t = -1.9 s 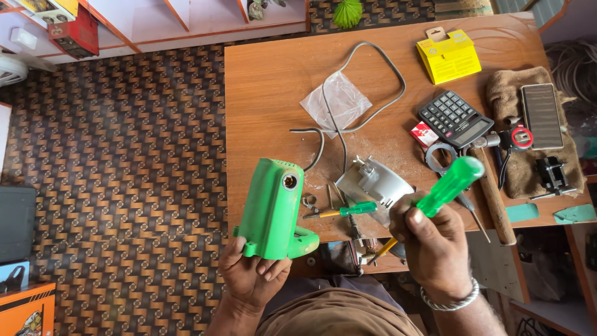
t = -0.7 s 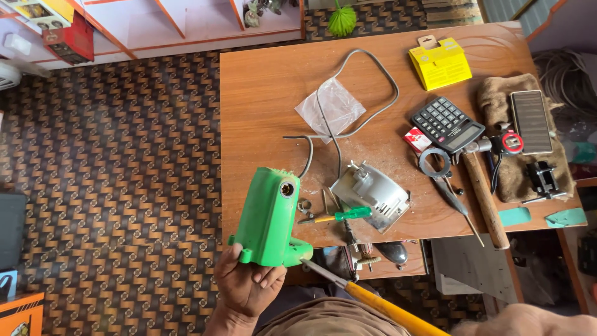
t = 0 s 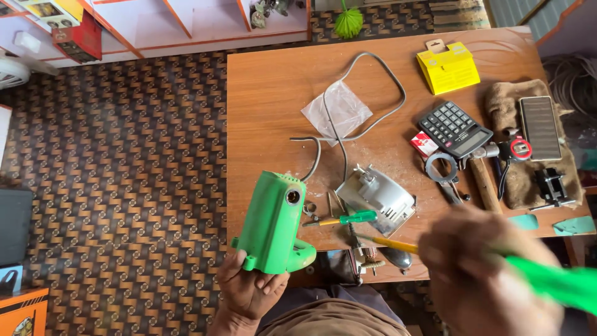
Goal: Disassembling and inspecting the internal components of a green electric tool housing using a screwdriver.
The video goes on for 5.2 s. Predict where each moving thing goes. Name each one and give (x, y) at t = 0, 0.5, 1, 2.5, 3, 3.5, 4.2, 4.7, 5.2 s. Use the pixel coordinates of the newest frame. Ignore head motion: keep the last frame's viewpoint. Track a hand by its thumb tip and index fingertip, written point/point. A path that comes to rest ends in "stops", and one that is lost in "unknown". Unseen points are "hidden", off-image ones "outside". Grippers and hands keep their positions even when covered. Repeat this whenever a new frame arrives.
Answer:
green power tool housing: (275, 225) (277, 224) (277, 222) (329, 271) (324, 280) (295, 270) (301, 232) (317, 233) (312, 236)
long yellow-shaft screwdriver with green handle: (476, 263) (446, 247) (432, 242) (374, 233) (421, 232) (510, 315) outside (490, 315) (420, 299)
left hand: (239, 251)/(254, 255) (242, 253)/(249, 264) (243, 249)/(254, 256) (253, 217)/(264, 203) (272, 209)/(297, 214) (260, 192)/(282, 202) (273, 187)/(293, 191) (286, 190)/(298, 196) (286, 191)/(301, 199)
right hand: (480, 246)/(458, 266) (442, 239)/(411, 244) (413, 230)/(393, 235) (357, 228)/(331, 215) (408, 215)/(383, 201) outside (454, 333)/(441, 316) (508, 328)/(486, 307) outside/(452, 307)

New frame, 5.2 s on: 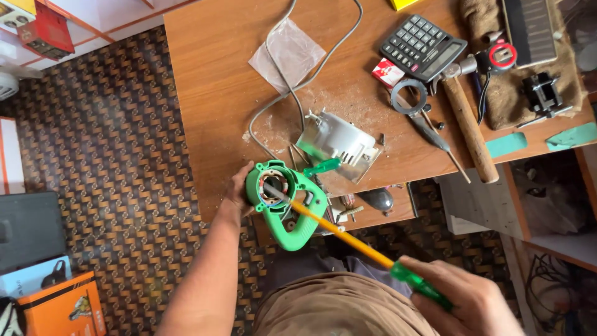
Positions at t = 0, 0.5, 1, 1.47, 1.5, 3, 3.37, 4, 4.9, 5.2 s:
long yellow-shaft screwdriver with green handle: (373, 254) (336, 235) (306, 230) (303, 230) (302, 229) (306, 231) (307, 230) (300, 229) (312, 229) (317, 229)
right hand: (414, 298)/(407, 258) (358, 266)/(350, 237) (333, 267)/(322, 235) (331, 266)/(317, 234) (331, 266)/(317, 234) (329, 267)/(322, 237) (329, 263)/(322, 236) (319, 255)/(319, 245) (332, 249)/(341, 244) (351, 262)/(356, 248)

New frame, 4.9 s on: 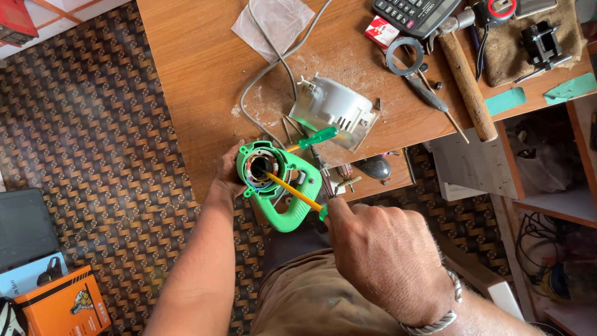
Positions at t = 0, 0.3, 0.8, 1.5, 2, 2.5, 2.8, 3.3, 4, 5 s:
right hand: (335, 223)/(344, 217) (356, 235)/(360, 220) (345, 233)/(345, 213) (334, 230)/(339, 221) (336, 231)/(342, 223) (335, 231)/(339, 222) (334, 231)/(341, 221) (334, 230)/(338, 217) (333, 231)/(337, 217) (333, 225)/(335, 207)

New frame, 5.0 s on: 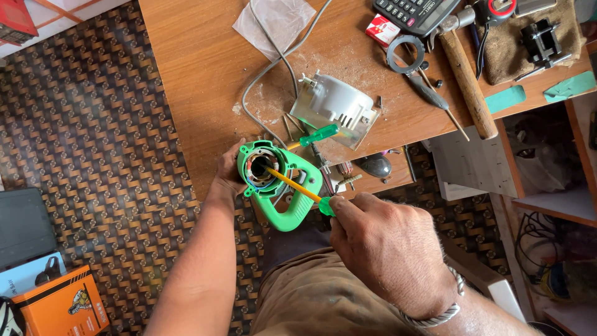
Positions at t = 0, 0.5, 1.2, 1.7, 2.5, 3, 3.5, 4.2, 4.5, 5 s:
long yellow-shaft screwdriver with green handle: (314, 197) (318, 201) (317, 202) (314, 199) (313, 200) (316, 205) (314, 207) (307, 205) stops
right hand: (335, 224)/(337, 206) (340, 230)/(340, 209) (340, 232)/(334, 208) (339, 232)/(332, 210) (339, 237)/(330, 210) (343, 244)/(329, 212) (345, 244)/(328, 215) (333, 245)/(320, 215) (333, 245)/(319, 212) (331, 250)/(317, 215)

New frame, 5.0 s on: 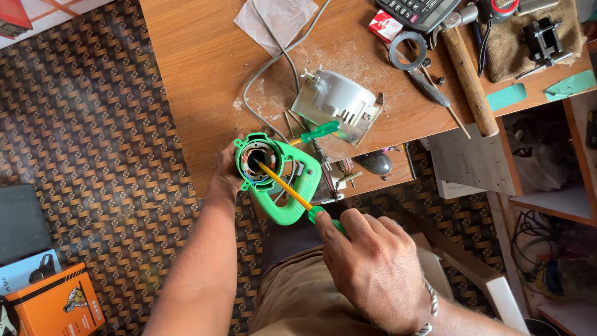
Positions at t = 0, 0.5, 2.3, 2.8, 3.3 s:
long yellow-shaft screwdriver with green handle: (307, 205) (324, 219) (312, 116) (299, 125) (298, 119)
right hand: (331, 249)/(318, 214) (351, 249)/(346, 229) (345, 157)/(344, 148) (334, 162)/(335, 158) (335, 154)/(338, 154)

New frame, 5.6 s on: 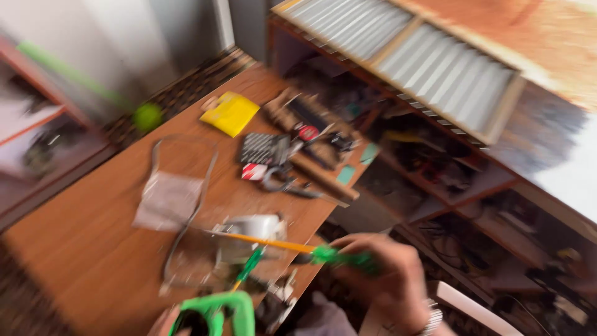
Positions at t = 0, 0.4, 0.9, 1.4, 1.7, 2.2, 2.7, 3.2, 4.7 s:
long yellow-shaft screwdriver with green handle: (303, 248) (307, 283) outside outside outside outside outside outside outside
right hand: (339, 272)/(344, 250) (356, 284)/(365, 252) outside/(269, 324) outside outside outside outside outside outside

